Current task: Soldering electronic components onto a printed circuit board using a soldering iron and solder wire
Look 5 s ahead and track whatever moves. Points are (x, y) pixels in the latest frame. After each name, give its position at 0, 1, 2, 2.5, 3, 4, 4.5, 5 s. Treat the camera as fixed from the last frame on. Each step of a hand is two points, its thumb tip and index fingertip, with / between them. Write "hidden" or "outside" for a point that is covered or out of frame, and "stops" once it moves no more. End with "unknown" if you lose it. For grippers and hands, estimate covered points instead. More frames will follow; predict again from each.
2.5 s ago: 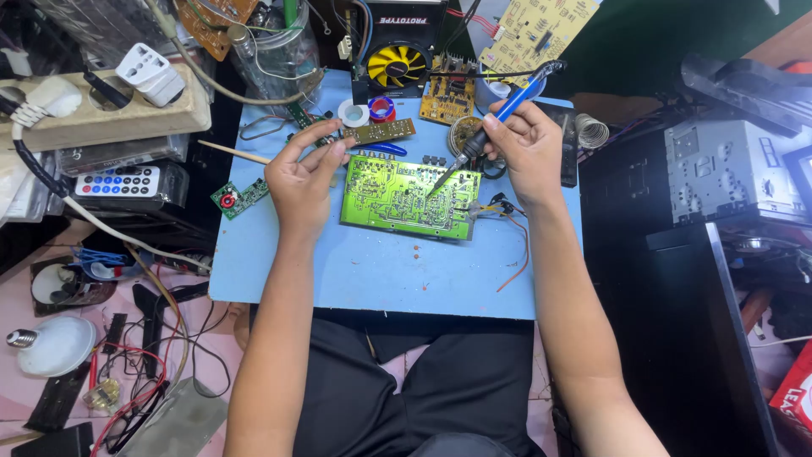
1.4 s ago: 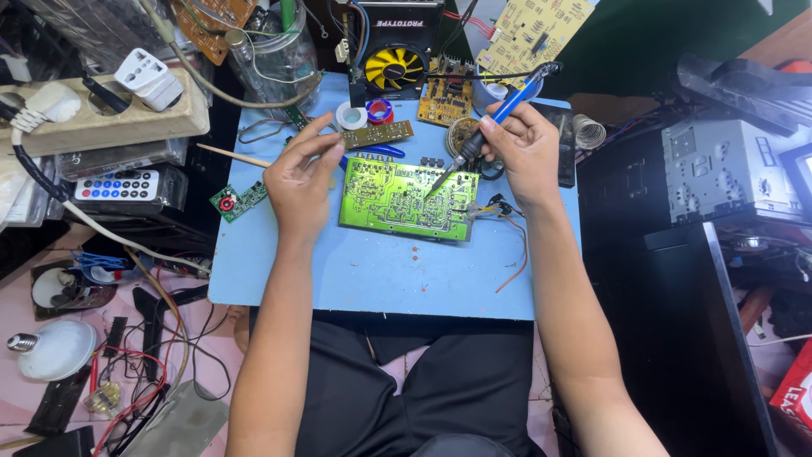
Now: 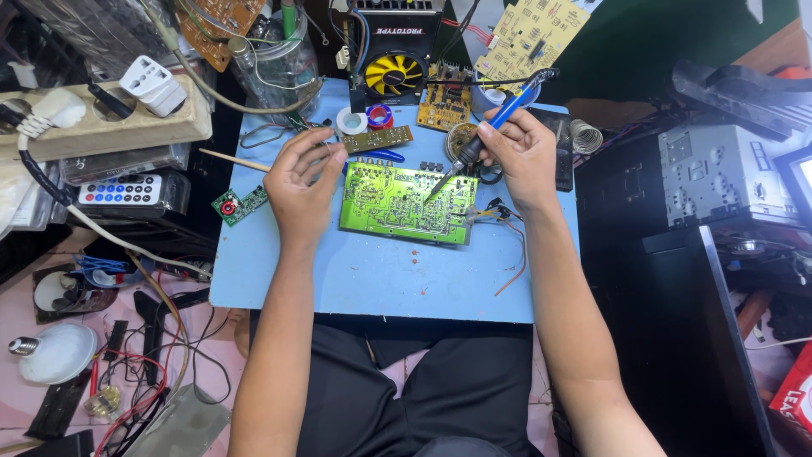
thin solder wire: (343, 143) (343, 148) (343, 150) (324, 143) (314, 137) (320, 143) (333, 147) (355, 154)
left hand: (341, 152)/(326, 128) (334, 152)/(308, 108) (338, 151)/(297, 120) (321, 146)/(303, 123) (309, 143)/(306, 132) (318, 145)/(305, 123) (326, 149)/(307, 113) (352, 158)/(334, 130)
right hand: (481, 125)/(486, 116) (479, 125)/(484, 115) (485, 122)/(488, 115) (484, 124)/(487, 117) (485, 125)/(487, 117) (486, 123)/(487, 117) (489, 122)/(490, 116) (498, 115)/(497, 110)

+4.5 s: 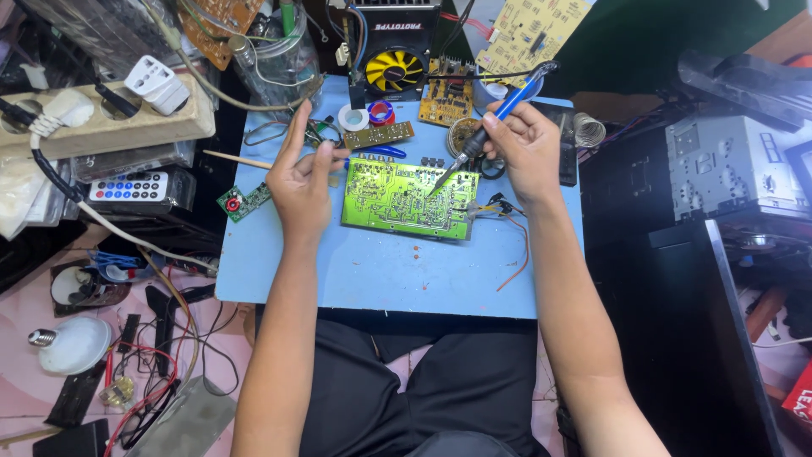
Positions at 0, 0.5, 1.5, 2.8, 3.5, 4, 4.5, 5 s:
blue soldering iron: (496, 119) (501, 117) (497, 117) (504, 132) (498, 138) stops
thin solder wire: (331, 142) (354, 149) (350, 146) (401, 174) (359, 162) (359, 165) (375, 175) (383, 179)
left hand: (324, 144)/(306, 109) (350, 153)/(332, 126) (338, 150)/(318, 152) (398, 173)/(389, 168) (350, 163)/(346, 155) (349, 167)/(353, 162) (370, 178)/(373, 175) (375, 180)/(380, 179)
right hand: (487, 116)/(489, 110) (497, 109)/(496, 103) (493, 111)/(491, 102) (494, 129)/(500, 119) (489, 135)/(496, 126) stops

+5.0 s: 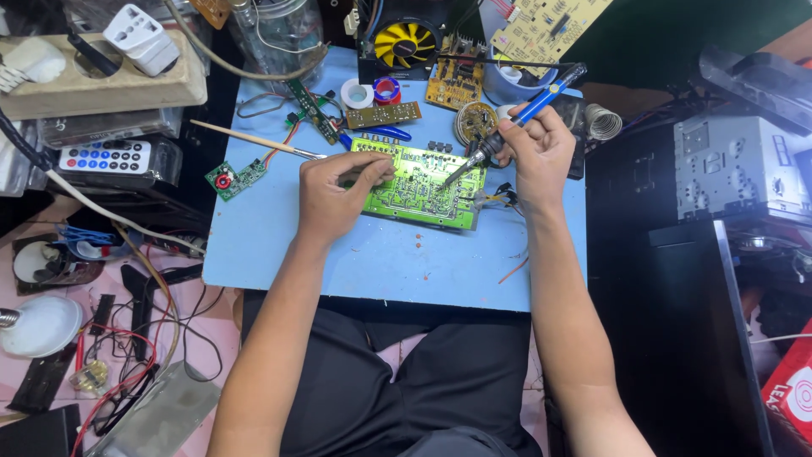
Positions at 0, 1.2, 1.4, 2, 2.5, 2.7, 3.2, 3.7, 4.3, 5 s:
thin solder wire: (395, 161) (406, 164) (404, 164) (404, 164) (407, 165) (408, 166) (412, 168) (416, 170) (418, 171) (399, 153)
left hand: (386, 162)/(391, 161) (392, 159)/(397, 157) (392, 160)/(395, 156) (392, 159)/(394, 155) (393, 160)/(395, 156) (395, 160)/(397, 157) (397, 160)/(402, 160) (400, 164)/(405, 162) (402, 166)/(410, 163) (388, 153)/(390, 148)

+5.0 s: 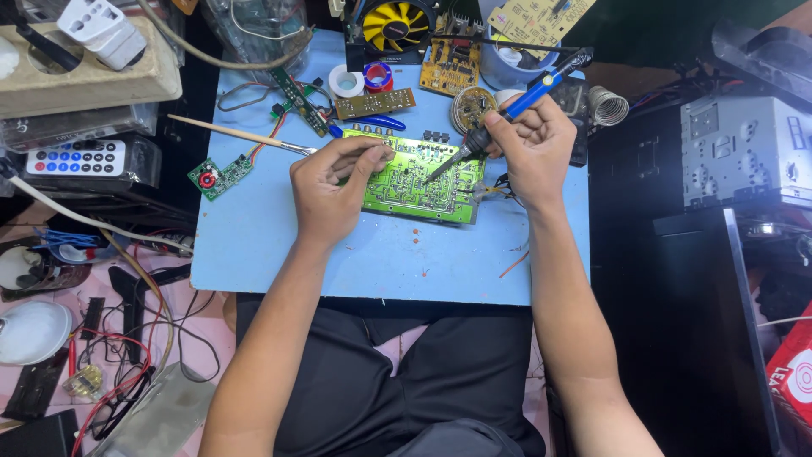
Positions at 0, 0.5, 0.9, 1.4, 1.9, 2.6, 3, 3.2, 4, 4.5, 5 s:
blue soldering iron: (506, 117) (511, 115) (513, 113) stops
right hand: (488, 112)/(501, 109) (491, 110)/(504, 107) (494, 108)/(507, 105) (497, 105)/(509, 103) (493, 105)/(506, 104) (493, 107)/(506, 103) (494, 105)/(507, 102) stops

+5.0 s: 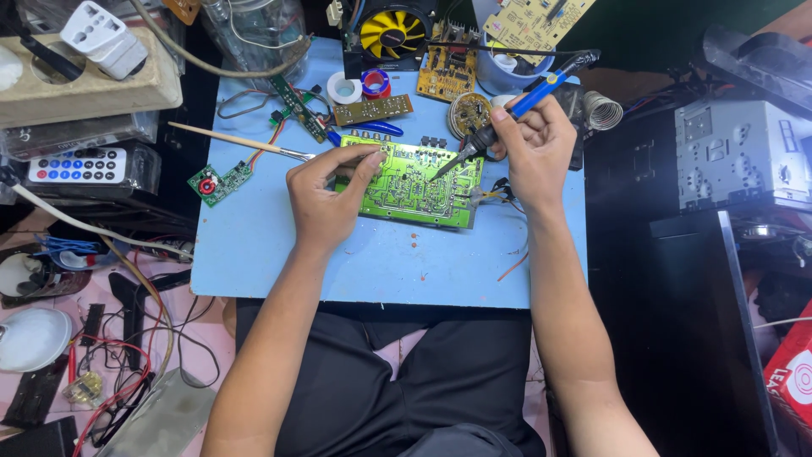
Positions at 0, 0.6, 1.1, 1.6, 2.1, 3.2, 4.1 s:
blue soldering iron: (513, 114) (518, 113) (508, 114) (521, 109) (520, 110) (514, 108) (492, 120)
thin solder wire: (386, 152) (370, 141) (367, 142) (338, 111) (346, 128) (342, 140) (351, 134)
left hand: (378, 153)/(381, 147) (358, 145)/(368, 139) (361, 147)/(356, 131) (326, 108)/(329, 101) (333, 135)/(334, 115) (332, 146)/(328, 136) (339, 136)/(337, 119)

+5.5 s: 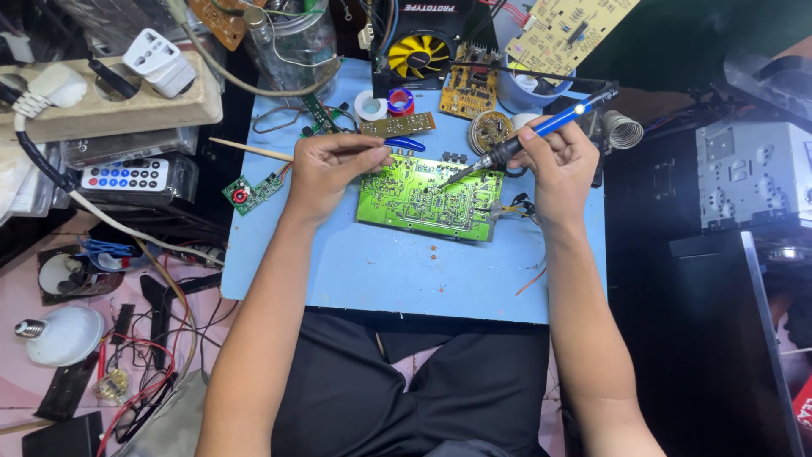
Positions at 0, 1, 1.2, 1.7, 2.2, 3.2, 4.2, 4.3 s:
blue soldering iron: (529, 135) (528, 137) (529, 136) (525, 137) (512, 145) stops
thin solder wire: (397, 154) (380, 136) (384, 146) (395, 165) stops
left hand: (385, 156)/(382, 143) (369, 138)/(371, 122) (373, 143)/(373, 129) (386, 161)/(381, 154) (388, 161)/(385, 157) (388, 159)/(386, 156) (393, 164)/(390, 158) (393, 165)/(391, 159)
right hand: (523, 128)/(527, 126) (520, 129)/(525, 128) (521, 128)/(526, 126) (517, 129)/(522, 126) (502, 140)/(509, 136) stops

